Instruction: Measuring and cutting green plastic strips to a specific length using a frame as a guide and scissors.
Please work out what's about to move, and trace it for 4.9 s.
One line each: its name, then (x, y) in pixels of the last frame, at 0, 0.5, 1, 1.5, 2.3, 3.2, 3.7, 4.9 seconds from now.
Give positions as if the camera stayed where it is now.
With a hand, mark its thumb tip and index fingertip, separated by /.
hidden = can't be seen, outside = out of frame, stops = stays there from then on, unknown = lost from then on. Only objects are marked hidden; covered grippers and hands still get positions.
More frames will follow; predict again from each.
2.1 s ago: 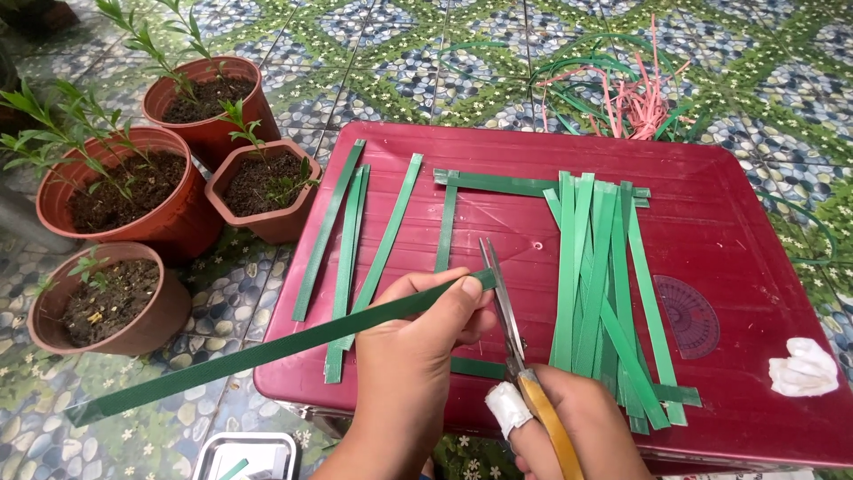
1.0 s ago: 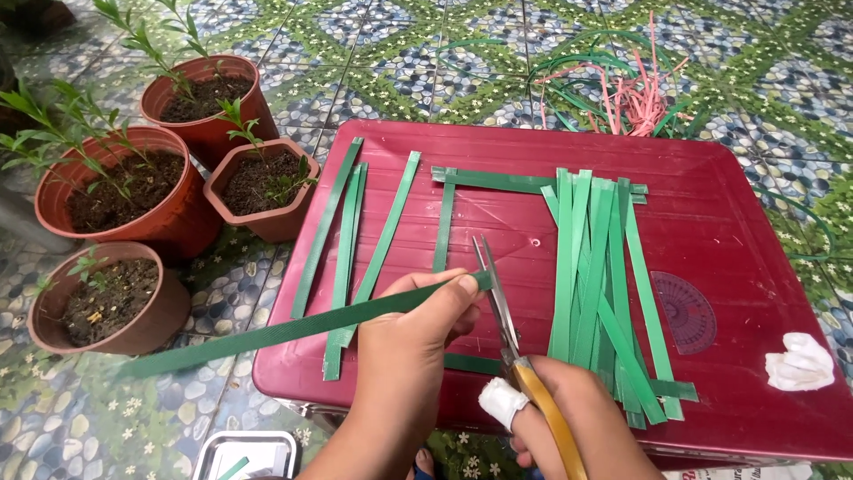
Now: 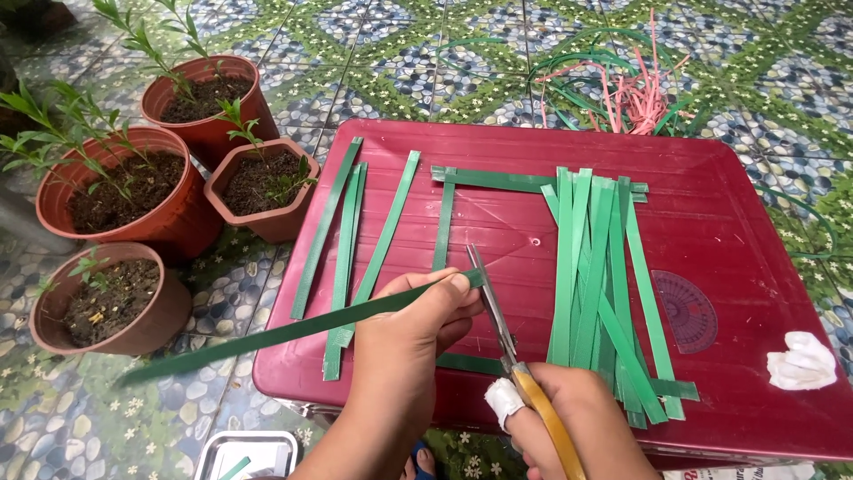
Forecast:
dark green plastic strip: (296, 331) (304, 326) (301, 329) (312, 340) (317, 328) (331, 308) (354, 316) (483, 259)
yellow-handled scissors: (514, 367) (511, 366) (512, 366) (532, 355) (523, 363) (734, 233) (738, 252) (738, 252)
left hand: (460, 278)/(456, 277) (458, 277)/(454, 276) (459, 277)/(454, 273) (489, 294)/(482, 290) (476, 287)/(468, 283) (502, 298)/(494, 294) (519, 307)/(518, 306) (439, 254)/(451, 274)
right hand: (501, 401)/(511, 422) (495, 400)/(504, 418) (490, 395)/(503, 418) (516, 401)/(500, 399) (503, 393)/(519, 411) (700, 247)/(727, 291) (603, 304)/(590, 274) (643, 291)/(632, 273)

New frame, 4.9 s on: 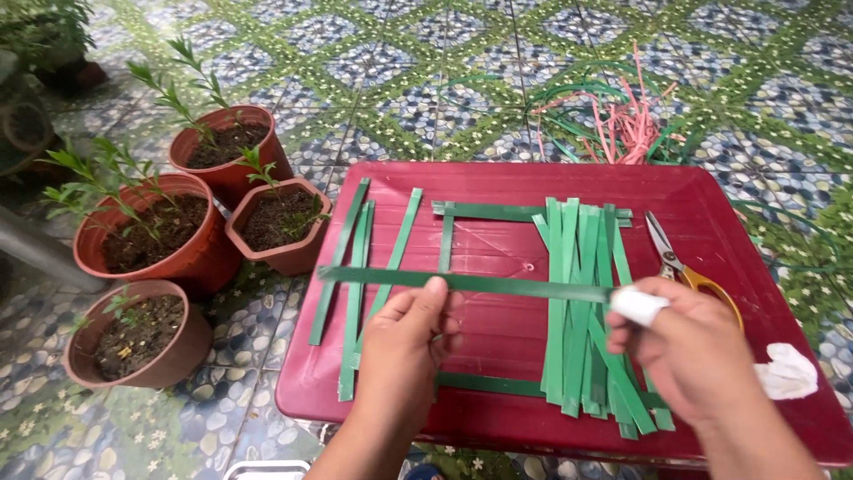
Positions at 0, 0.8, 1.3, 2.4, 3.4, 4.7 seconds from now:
dark green plastic strip: (480, 284) (558, 267) (578, 269) (659, 289) (566, 431) (471, 434)
left hand: (439, 281)/(450, 299) (400, 265)/(421, 277) (415, 274)/(438, 284) (517, 362)/(528, 361) (478, 304)/(486, 311) (492, 321)/(491, 310)
right hand: (627, 308)/(617, 292) (708, 273)/(708, 264) (724, 263)/(721, 264) (692, 262)/(672, 261) (528, 368)/(507, 341) (671, 293)/(678, 272)

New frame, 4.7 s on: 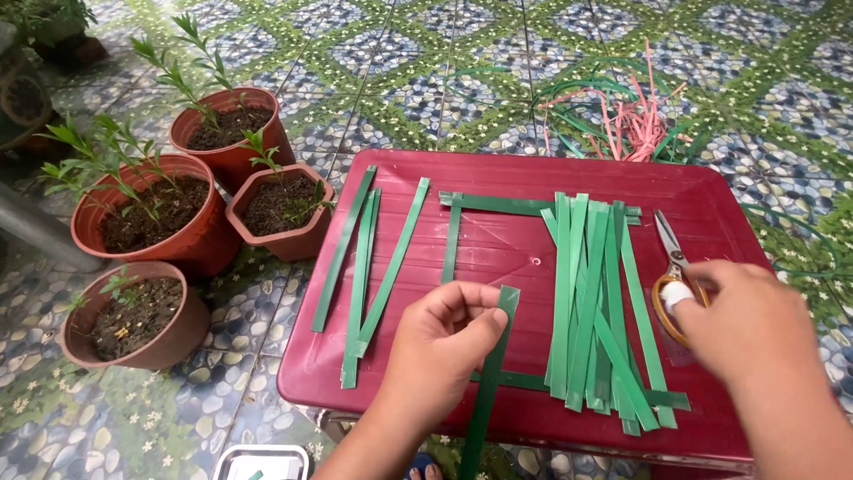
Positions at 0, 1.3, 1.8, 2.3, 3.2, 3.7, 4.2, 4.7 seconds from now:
dark green plastic strip: (477, 427) (491, 425) (500, 412) (507, 408) (497, 409) stops
yellow-handled scissors: (680, 271) (611, 267) (524, 351) (518, 357) (519, 347) stops
left hand: (501, 314)/(500, 304) (485, 293)/(483, 298) (474, 285)/(475, 300) (472, 284)/(471, 296) (477, 290)/(477, 296) (486, 297)/(487, 304) (484, 300)/(482, 308) (477, 295)/(474, 303)
right hand: (679, 293)/(687, 272) (628, 282)/(590, 279) (515, 390)/(496, 356) (520, 343)/(502, 377) (509, 391)/(522, 361) (516, 395)/(555, 348) stops

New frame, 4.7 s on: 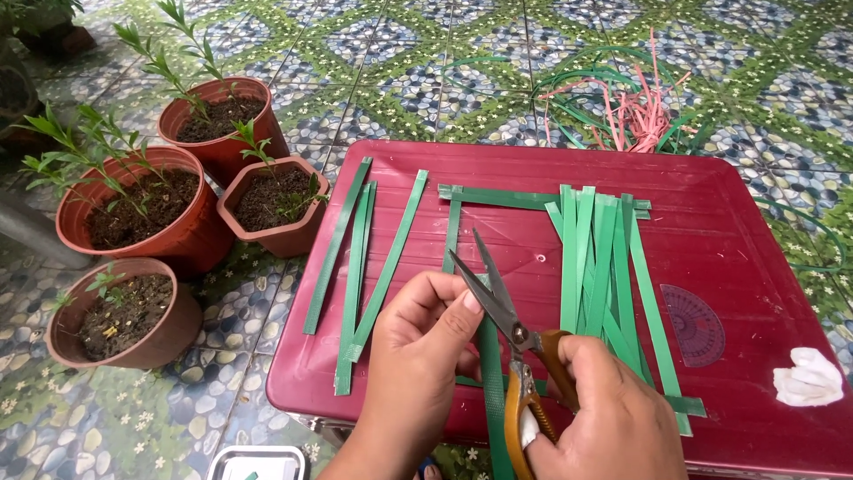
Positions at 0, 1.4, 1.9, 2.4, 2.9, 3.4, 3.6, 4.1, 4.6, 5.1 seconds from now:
dark green plastic strip: (497, 424) (494, 424) (494, 427) (492, 428) (492, 428) (492, 430) (489, 429) (486, 431) (483, 434) (514, 471)
yellow-handled scissors: (525, 347) (522, 347) (524, 344) (518, 347) (517, 347) (520, 345) (521, 345) (523, 347) (524, 345) (634, 303)
left hand: (476, 297)/(474, 306) (476, 297)/(475, 302) (477, 297)/(475, 299) (472, 296)/(470, 301) (470, 295)/(467, 304) (474, 298)/(471, 307) (476, 299)/(475, 303) (476, 300)/(475, 310) (477, 300)/(476, 305) (542, 353)/(531, 361)
right hand: (521, 406)/(556, 357) (518, 414)/(559, 373) (522, 411)/(564, 374) (519, 418)/(556, 379) (522, 415)/(562, 381) (514, 406)/(563, 380) (523, 410)/(564, 376) (522, 410)/(560, 374) (526, 408)/(566, 369) (607, 360)/(584, 329)

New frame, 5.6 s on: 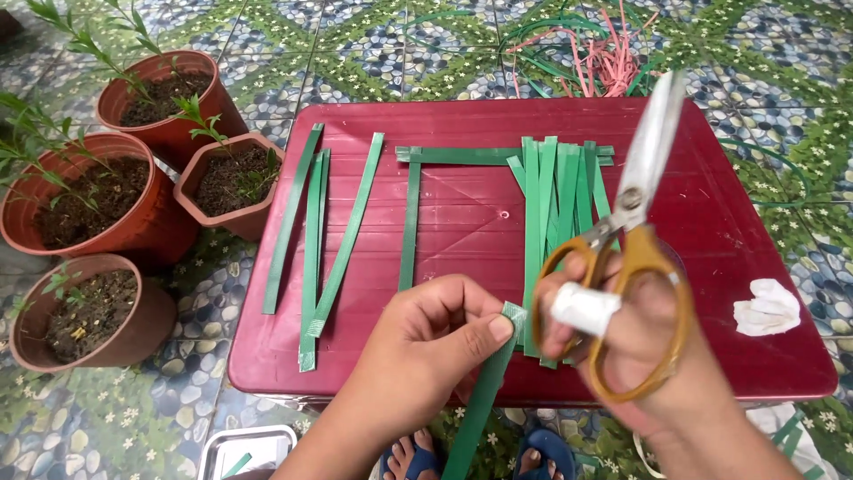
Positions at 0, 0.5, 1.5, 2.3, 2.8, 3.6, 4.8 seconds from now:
dark green plastic strip: (467, 440) (461, 435) (473, 422) (463, 397) (464, 398) (589, 283) (516, 255)
yellow-handled scissors: (624, 229) (593, 237) (634, 212) (683, 197) (679, 189) (700, 195) (700, 195)
left hand: (508, 323)/(497, 333) (503, 313)/(494, 320) (494, 312)/(491, 280) (467, 286)/(465, 256) (451, 269)/(450, 246) (441, 286)/(424, 284) (393, 262)/(384, 258)
right hand: (574, 305)/(574, 278) (549, 322)/(550, 288) (605, 271)/(601, 252) (679, 222)/(707, 236) (664, 224)/(678, 210) (562, 308)/(554, 279) (586, 278)/(582, 262)

